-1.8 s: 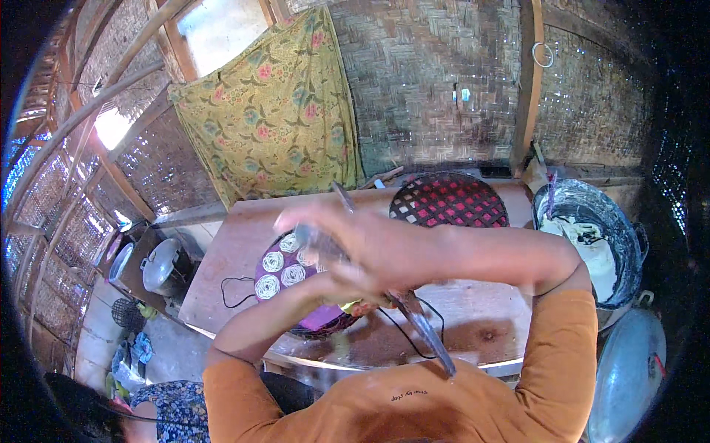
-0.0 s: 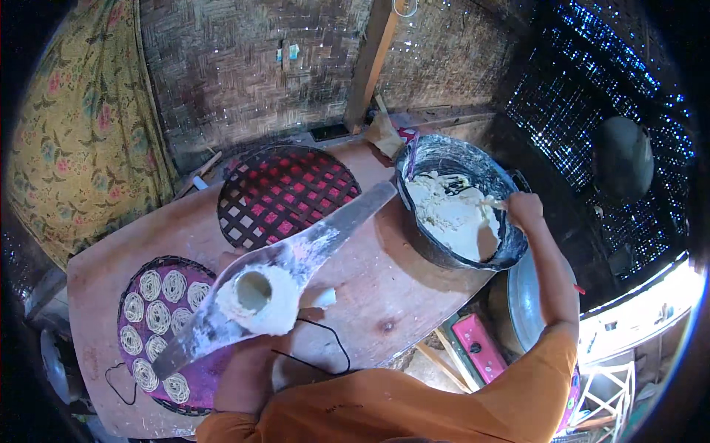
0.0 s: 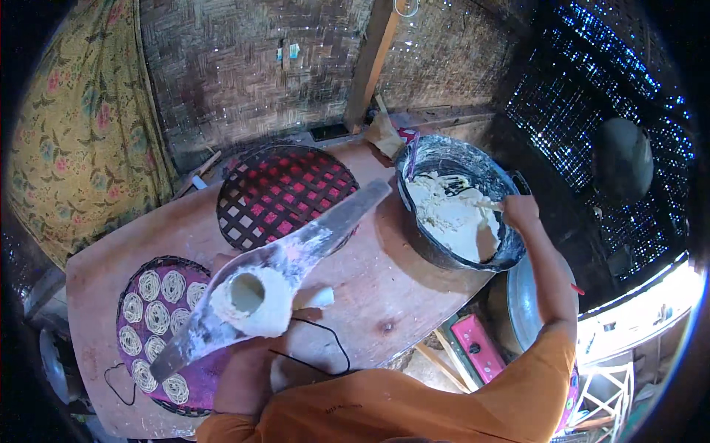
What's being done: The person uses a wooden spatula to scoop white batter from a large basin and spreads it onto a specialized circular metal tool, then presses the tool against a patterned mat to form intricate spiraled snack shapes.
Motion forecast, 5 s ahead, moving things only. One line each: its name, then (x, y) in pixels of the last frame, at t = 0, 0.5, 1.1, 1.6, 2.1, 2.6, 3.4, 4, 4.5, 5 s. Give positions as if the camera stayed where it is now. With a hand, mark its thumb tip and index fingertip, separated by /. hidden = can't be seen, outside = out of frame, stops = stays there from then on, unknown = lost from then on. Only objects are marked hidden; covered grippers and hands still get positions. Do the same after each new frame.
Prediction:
two-handled metal dough press with brass barrel: (251, 293) (232, 296) (264, 200) (191, 275) (159, 303) (139, 245) (153, 221) (153, 226) (147, 195) (155, 194)
two-handled plunger with white piston: (315, 298) (291, 303) (122, 257) (102, 338) (96, 368) (165, 327) (98, 311) (95, 320) (166, 291) (91, 296)
wooden spatula: (488, 205) (448, 205) (513, 208) (253, 371) (189, 379) (130, 250) (243, 282) (300, 333) (252, 244) (425, 161)
left hand: (281, 281)/(266, 257) (273, 265)/(261, 244) (288, 220)/(273, 158) (200, 288)/(176, 248) (162, 295)/(132, 283) (165, 246)/(138, 223) (154, 209)/(132, 203) (173, 232)/(160, 201) (178, 186)/(153, 166) (155, 183)/(128, 176)
right hand: (506, 210)/(510, 210) (459, 210)/(460, 216) (553, 221)/(535, 208) (331, 322)/(275, 307) (278, 335)/(218, 319) (253, 297)/(216, 269) (319, 306)/(290, 291) (409, 303)/(373, 282) (338, 296)/(313, 264) (453, 235)/(443, 208)

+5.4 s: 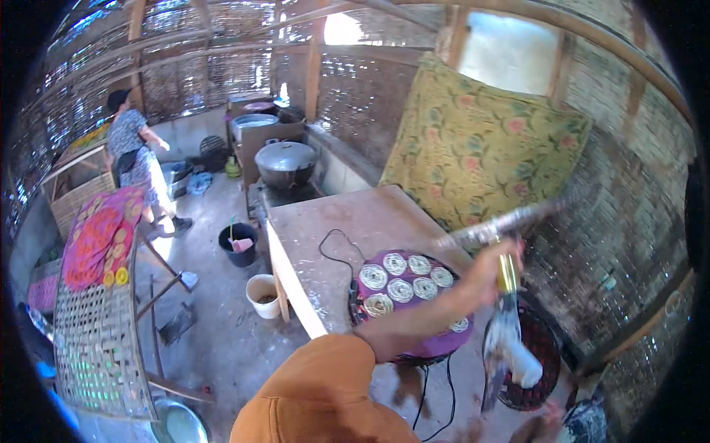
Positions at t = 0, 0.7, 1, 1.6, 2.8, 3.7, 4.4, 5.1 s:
two-handled metal dough press with brass barrel: (501, 230) (429, 306) (425, 322) (440, 329) (440, 299) (460, 319) (464, 315) (463, 293)
two-handled plunger with white piston: (505, 341) (523, 334) (484, 333) (519, 344) (465, 288) (484, 311) (483, 306) (481, 298)
wooden spatula: (588, 423) outside stops
left hand: (512, 243)/(516, 251) (432, 314)/(441, 295) (421, 350)/(428, 343) (423, 292)/(479, 263) (437, 217)/(449, 223) (462, 243)/(476, 251) (465, 241)/(474, 248) (482, 192)/(485, 216)
right hand: (555, 404)/(556, 401) (501, 346)/(521, 328) (445, 341)/(505, 318) (492, 384)/(443, 357) (480, 315)/(459, 341) (497, 334)/(467, 366) (493, 331)/(476, 360) (480, 359)/(465, 370)

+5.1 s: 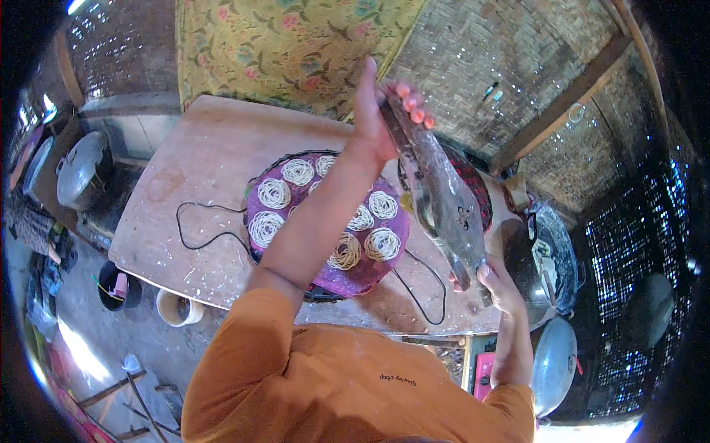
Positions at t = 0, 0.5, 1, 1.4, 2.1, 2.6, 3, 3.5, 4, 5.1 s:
two-handled metal dough press with brass barrel: (422, 208) (185, 344) hidden hidden (212, 401) (146, 306) (130, 309) (135, 304) (258, 191) (278, 195)
two-handled plunger with white piston: (449, 205) (194, 323) (295, 349) (313, 380) (200, 380) (135, 275) (129, 287) (144, 278) (282, 161) (281, 172)
round dark woven lattice tray: (468, 186) (468, 186) (449, 158) (430, 155) stops
round pink mesh mat: (473, 193) (473, 193) (467, 200) (455, 206) (478, 191) (403, 144) (332, 202) (326, 223) stops
left hand: (370, 59)/(396, 93) (39, 271)/(51, 264) (125, 376)/(199, 385) outside unknown
right hand: (485, 266)/(460, 271) (458, 246)/(453, 244) (456, 208)/(456, 193) (448, 232)/(450, 226) (506, 191)/(503, 186) (481, 94)/(474, 89) (405, 212)/(407, 199) (395, 247)/(413, 220) (346, 175)/(324, 217) (331, 172)/(343, 208)

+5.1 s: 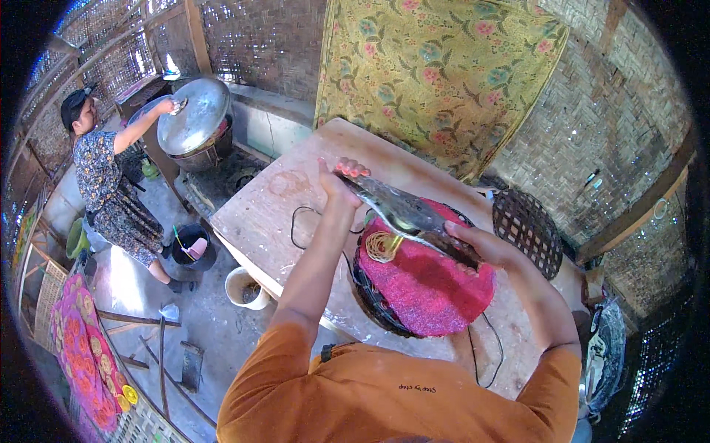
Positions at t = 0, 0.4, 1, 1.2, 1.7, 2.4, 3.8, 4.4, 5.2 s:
two-handled metal dough press with brass barrel: (399, 230) (399, 214) (417, 201) (415, 193) (410, 200) (399, 317) (593, 273) (564, 286) (534, 295)
two-handled plunger with white piston: (408, 212) (408, 195) (423, 185) (419, 177) (416, 188) (380, 295) (605, 309) (561, 317) (548, 316)
purple-handled spatula: (598, 306) (598, 306) (598, 306) (598, 306) (598, 306) (598, 306) (598, 306) (598, 306) (592, 323)
left hand: (318, 157)/(338, 168) (323, 137)/(340, 152) (333, 136)/(352, 147) (331, 132)/(350, 142) (335, 147)/(352, 156) (415, 330)/(413, 323) (605, 286)/(606, 273) (567, 300)/(571, 280) (544, 292)/(546, 273)
right hand: (451, 225)/(450, 258) (444, 208)/(439, 239) (459, 193)/(453, 213) (455, 186)/(449, 202) (449, 196)/(460, 222) (451, 277)/(460, 288) (589, 351)/(593, 355) (622, 381)/(623, 378) (602, 306)/(605, 301)

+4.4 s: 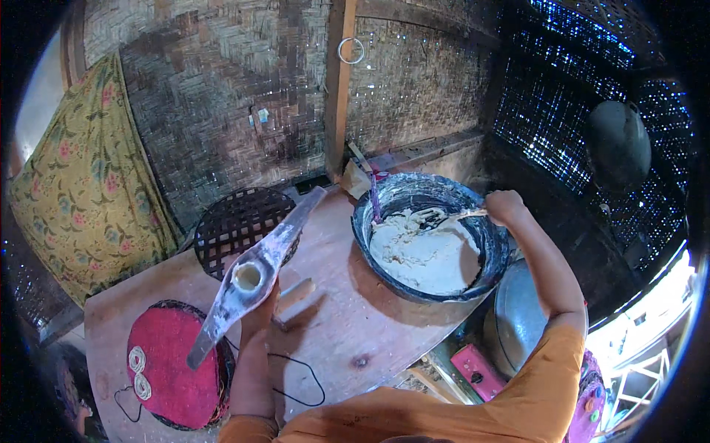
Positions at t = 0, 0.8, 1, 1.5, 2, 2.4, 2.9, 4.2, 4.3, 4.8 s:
two-handled metal dough press with brass barrel: (250, 277) (246, 308) (241, 310) (243, 296) hidden hidden hidden hidden hidden hidden
wooden spatula: (466, 214) (487, 216) stops
purple-handled spatula: (375, 203) (381, 217) (382, 218) (457, 195) (448, 201) (423, 201) (413, 202) (395, 205) (394, 207) (435, 194)
left hand: (275, 278)/(252, 262) (257, 291)/(239, 276) stops
right hand: (496, 213)/(493, 208) (370, 201)/(369, 192) (384, 210)/(383, 204) (477, 198)/(473, 197) (462, 204)/(463, 207) (438, 202)/(438, 204) (424, 198)/(425, 199) (406, 199)/(411, 199) (408, 202)/(412, 201) (454, 193)/(456, 195)

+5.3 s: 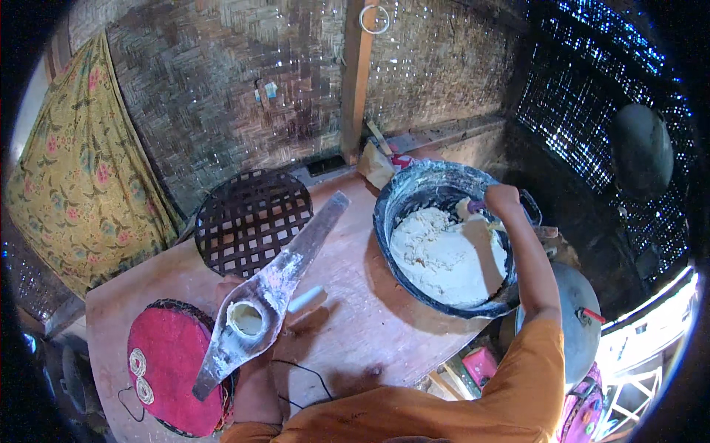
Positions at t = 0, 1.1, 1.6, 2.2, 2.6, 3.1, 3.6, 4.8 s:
two-handled metal dough press with brass barrel: hidden hidden hidden hidden hidden hidden (250, 252) (133, 377)
two-handled plunger with white piston: hidden hidden hidden hidden hidden hidden (261, 316) (112, 427)
wooden spatula: (539, 231) (539, 231) (539, 231) (508, 228) (468, 218) (447, 232) (485, 228) outside
purple-handled spatula: (476, 206) (457, 218) (489, 270) (509, 260) stops
right hand: (494, 197)/(495, 197) (467, 226)/(468, 226) (509, 264)/(507, 264) (523, 230)/(522, 229) (488, 222)/(489, 221) (467, 240)/(459, 233) (520, 231)/(515, 217) (193, 433)/(143, 422)

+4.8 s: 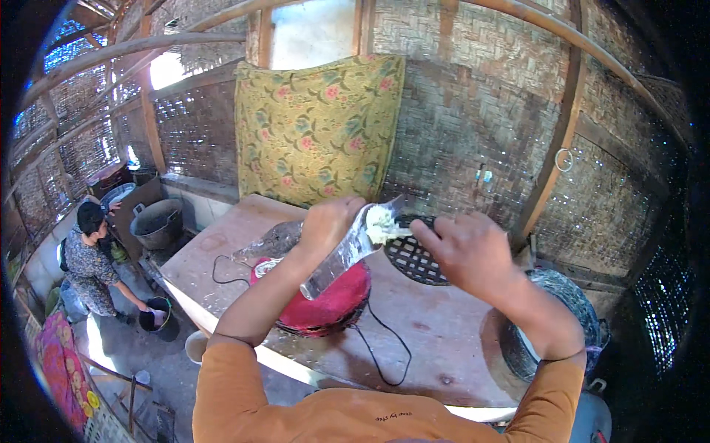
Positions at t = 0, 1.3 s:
two-handled metal dough press with brass barrel: (366, 233) (225, 208)
two-handled plunger with white piston: (280, 239) (186, 233)
wooden spatula: (404, 233) (243, 198)
left hand: (364, 221)/(359, 208) (235, 208)/(229, 195)
right hand: (447, 246)/(430, 225) (301, 217)/(288, 199)

